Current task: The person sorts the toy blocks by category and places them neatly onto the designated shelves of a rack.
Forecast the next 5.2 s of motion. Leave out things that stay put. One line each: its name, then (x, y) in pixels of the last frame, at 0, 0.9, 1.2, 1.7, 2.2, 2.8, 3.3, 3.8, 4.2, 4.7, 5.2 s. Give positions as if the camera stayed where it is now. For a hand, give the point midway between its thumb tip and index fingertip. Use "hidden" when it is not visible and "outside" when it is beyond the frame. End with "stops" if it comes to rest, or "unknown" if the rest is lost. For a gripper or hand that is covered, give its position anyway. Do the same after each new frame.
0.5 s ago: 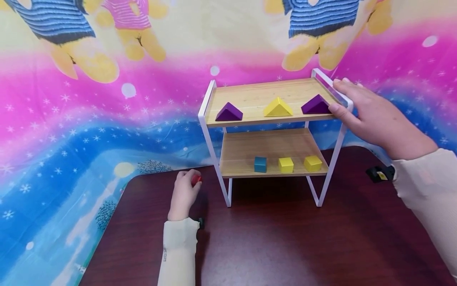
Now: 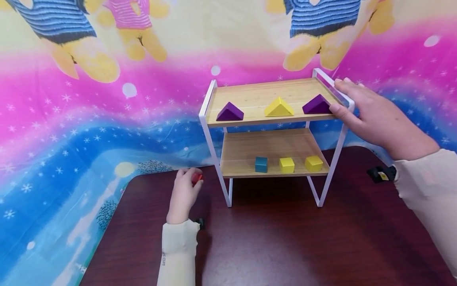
red toy cube: (197, 178) (198, 175) (199, 175) (204, 175) (210, 176) (222, 178) (232, 177) (238, 170) (240, 166) (234, 164) (233, 163)
left hand: (204, 176) (206, 175) (207, 175) (213, 175) (219, 177) (231, 178) (240, 178) (246, 170) (248, 166) stops

